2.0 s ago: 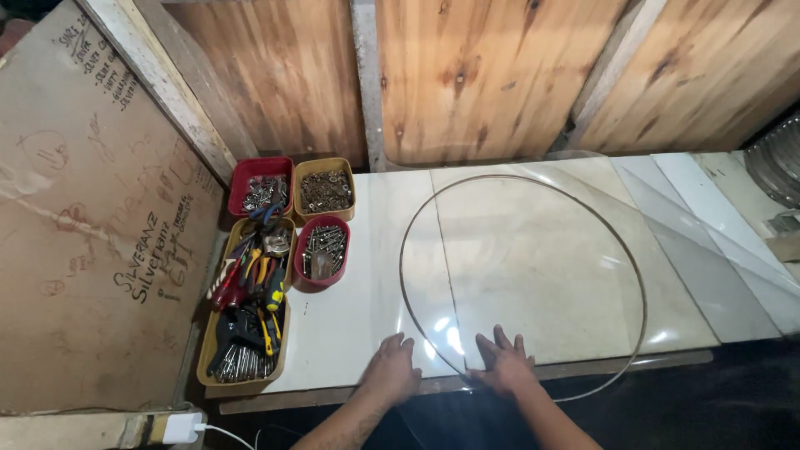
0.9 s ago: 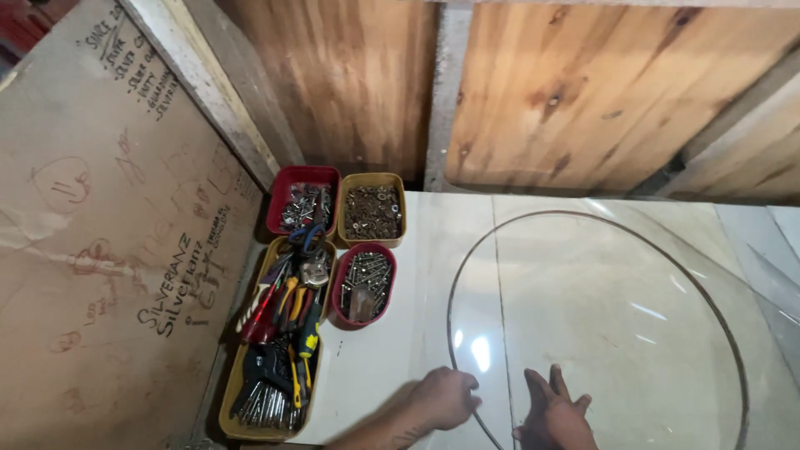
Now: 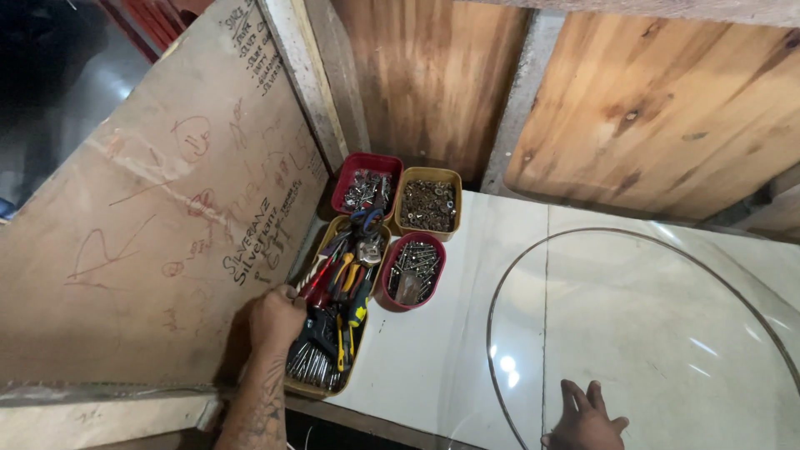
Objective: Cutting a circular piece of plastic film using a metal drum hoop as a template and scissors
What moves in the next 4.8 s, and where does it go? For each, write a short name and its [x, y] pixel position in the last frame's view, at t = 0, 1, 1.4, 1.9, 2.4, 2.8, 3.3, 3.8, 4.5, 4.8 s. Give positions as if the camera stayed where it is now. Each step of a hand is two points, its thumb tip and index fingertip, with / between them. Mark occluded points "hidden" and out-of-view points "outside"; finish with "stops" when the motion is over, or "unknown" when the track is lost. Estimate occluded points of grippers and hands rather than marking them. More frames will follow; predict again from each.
purple-bladed scissors with white and black handles: [312, 275] [311, 272] [311, 272] [311, 272] [314, 266] [293, 267] [478, 215] [487, 217] [526, 254] [568, 304]
clear plastic film sheet: [638, 350] [638, 350] [638, 350] [638, 350] [638, 350] [638, 350] [638, 350] [638, 350] [674, 362] [689, 375]
thin metal drum hoop: [645, 370] [645, 370] [645, 370] [645, 370] [645, 370] [645, 370] [645, 370] [645, 370] [645, 370] [654, 385]
left hand: [296, 302]/[299, 303] [352, 341]/[337, 344] [360, 334]/[337, 316] [357, 305]/[336, 300] [315, 281]/[305, 282] [274, 277]/[262, 304] [453, 217]/[457, 214] [477, 225]/[466, 222] [527, 261]/[523, 250] [565, 309]/[561, 299]
right hand: [547, 442]/[566, 385] [544, 444]/[564, 387] [544, 442]/[564, 388] [543, 443]/[564, 385] [546, 444]/[565, 387] [546, 442]/[567, 382] [549, 434]/[565, 380] [539, 410]/[563, 377] [516, 359]/[536, 355] [504, 347]/[527, 323]

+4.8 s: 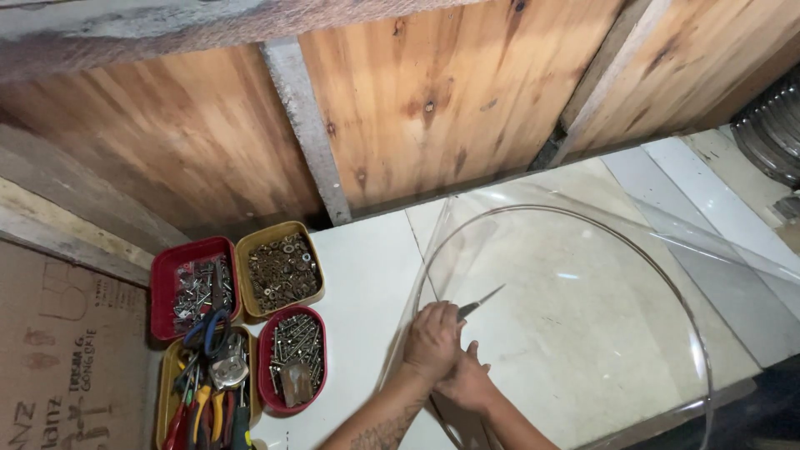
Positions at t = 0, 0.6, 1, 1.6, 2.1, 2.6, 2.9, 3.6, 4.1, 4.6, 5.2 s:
purple-bladed scissors with white and black handles: [462, 312] [467, 317] [422, 258] [440, 188] [427, 183] [418, 186] [429, 186] [413, 185] [398, 204] stops
clear plastic film sheet: [581, 312] [580, 310] [578, 308] [583, 309] [584, 308] [583, 309] [583, 309] [566, 306] stops
left hand: [463, 319]/[455, 309] [468, 325]/[459, 313] [417, 263]/[409, 260] [435, 182]/[424, 193] [417, 174]/[404, 188] [408, 178]/[398, 190] [420, 175]/[407, 184] [404, 182]/[394, 182] [390, 198]/[379, 214] [390, 197]/[381, 214] [385, 195]/[375, 210]
right hand: [428, 382]/[438, 339] [424, 367]/[426, 341] [416, 358]/[420, 347] [417, 360]/[409, 364] [417, 361]/[409, 363] [416, 362]/[409, 365] [417, 362]/[410, 365] [364, 341]/[366, 346] stops

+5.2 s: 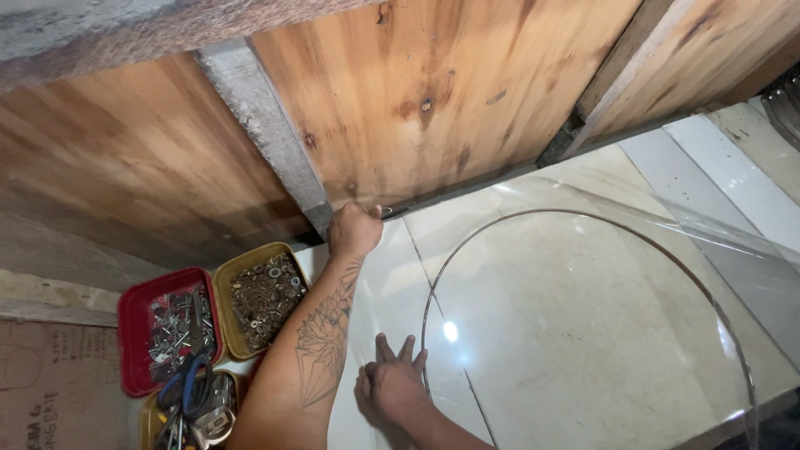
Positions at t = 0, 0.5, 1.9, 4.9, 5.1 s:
purple-bladed scissors with white and black handles: [389, 212] [377, 211] [360, 260] hidden outside
clear plastic film sheet: [588, 320] [590, 320] [586, 332] hidden [597, 396]
left hand: [377, 207]/[367, 223] [367, 207]/[358, 223] [326, 274]/[334, 292] outside outside
right hand: [363, 378]/[366, 377] [359, 391]/[368, 384] [397, 415]/[413, 376] unknown

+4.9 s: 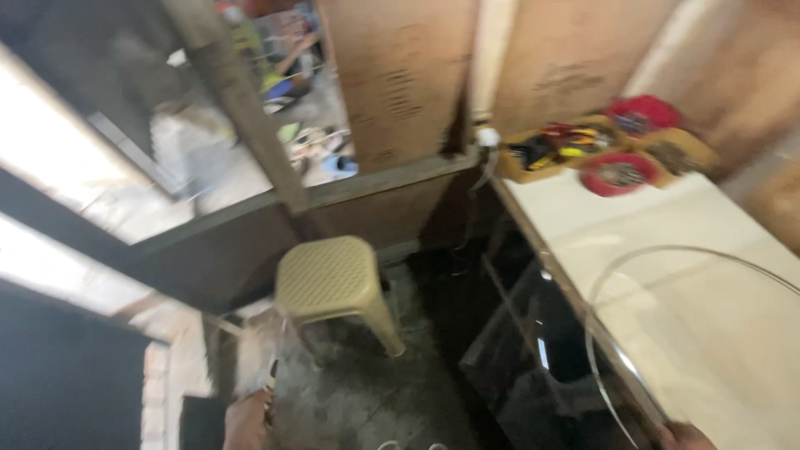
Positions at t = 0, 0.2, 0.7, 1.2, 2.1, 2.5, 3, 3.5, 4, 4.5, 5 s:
purple-bladed scissors with white and black handles: hidden [365, 341] [544, 287] [666, 346] [656, 349] stops
clear plastic film sheet: hidden [700, 398] [731, 449] outside [674, 433] [697, 444] [709, 444] [711, 443] outside outside outside
thin metal drum hoop: [731, 369] [731, 369] [731, 369] [731, 369] [731, 369] [731, 369] [760, 376] [763, 383] outside outside [781, 349]
left hand: [271, 388]/[274, 400] [361, 363]/[362, 364] [529, 307]/[504, 306] [647, 349]/[619, 335] [633, 347]/[610, 330] stops

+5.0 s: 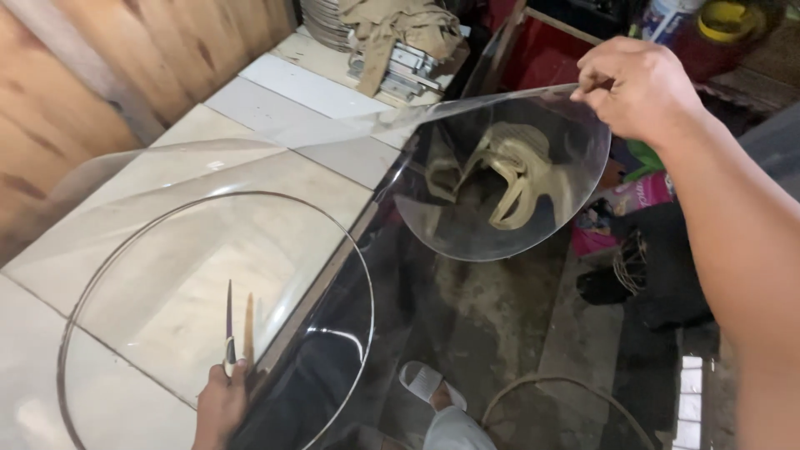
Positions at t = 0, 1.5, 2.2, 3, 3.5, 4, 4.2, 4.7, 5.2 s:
purple-bladed scissors with white and black handles: [230, 337] [255, 235] [262, 214] [351, 283] [436, 238] [471, 270] [480, 275] [495, 257] [505, 234]
clear plastic film sheet: [306, 275] [285, 224] [293, 246] [354, 260] [424, 253] [423, 221] [426, 220] [440, 225] [441, 224]
thin metal drum hoop: [216, 340] [225, 333] [257, 330] [270, 316] [285, 305] [270, 294] stops
left hand: [241, 360]/[232, 382] [282, 232]/[286, 241] [315, 226]/[314, 228] [402, 260]/[405, 263] [472, 204]/[471, 213] [475, 230]/[480, 232] [485, 241]/[480, 238] [518, 234]/[502, 248] [527, 231]/[509, 243]
right hand: [583, 92]/[590, 89] outside [384, 115]/[377, 82] [476, 220]/[475, 221] [448, 232]/[465, 198] [452, 192]/[445, 210] [454, 182]/[454, 200] [453, 185]/[460, 177] [455, 178]/[461, 179]

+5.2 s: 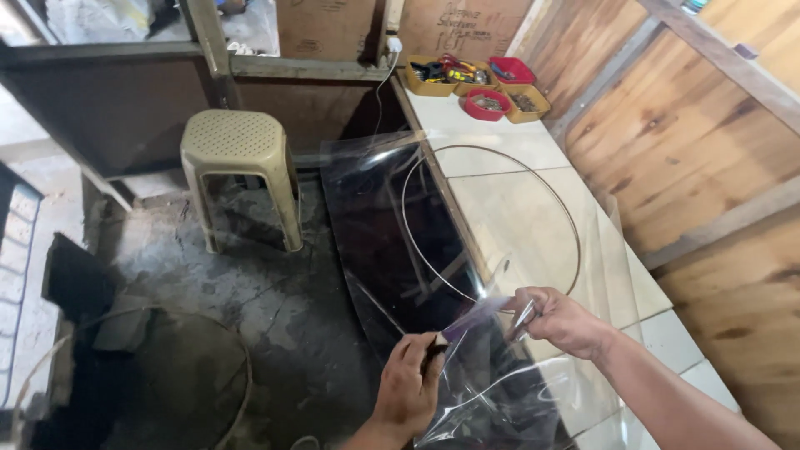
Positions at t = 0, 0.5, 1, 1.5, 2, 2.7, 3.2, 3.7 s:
purple-bladed scissors with white and black handles: [452, 330] [461, 314] [462, 303] [461, 298] [455, 297] [450, 304] [447, 311] [413, 305]
left hand: [440, 355]/[439, 337] [443, 334]/[446, 312] [445, 320]/[450, 302] [444, 317]/[446, 298] [442, 315]/[444, 299] [439, 322]/[443, 308] [438, 325]/[440, 306] [406, 313]/[403, 301]
right hand: [531, 334]/[530, 323] [542, 335]/[544, 321] [541, 336]/[542, 323] [539, 333]/[536, 320] [529, 332]/[530, 318] [524, 330]/[523, 314] [524, 325]/[520, 312] [522, 324]/[523, 306]

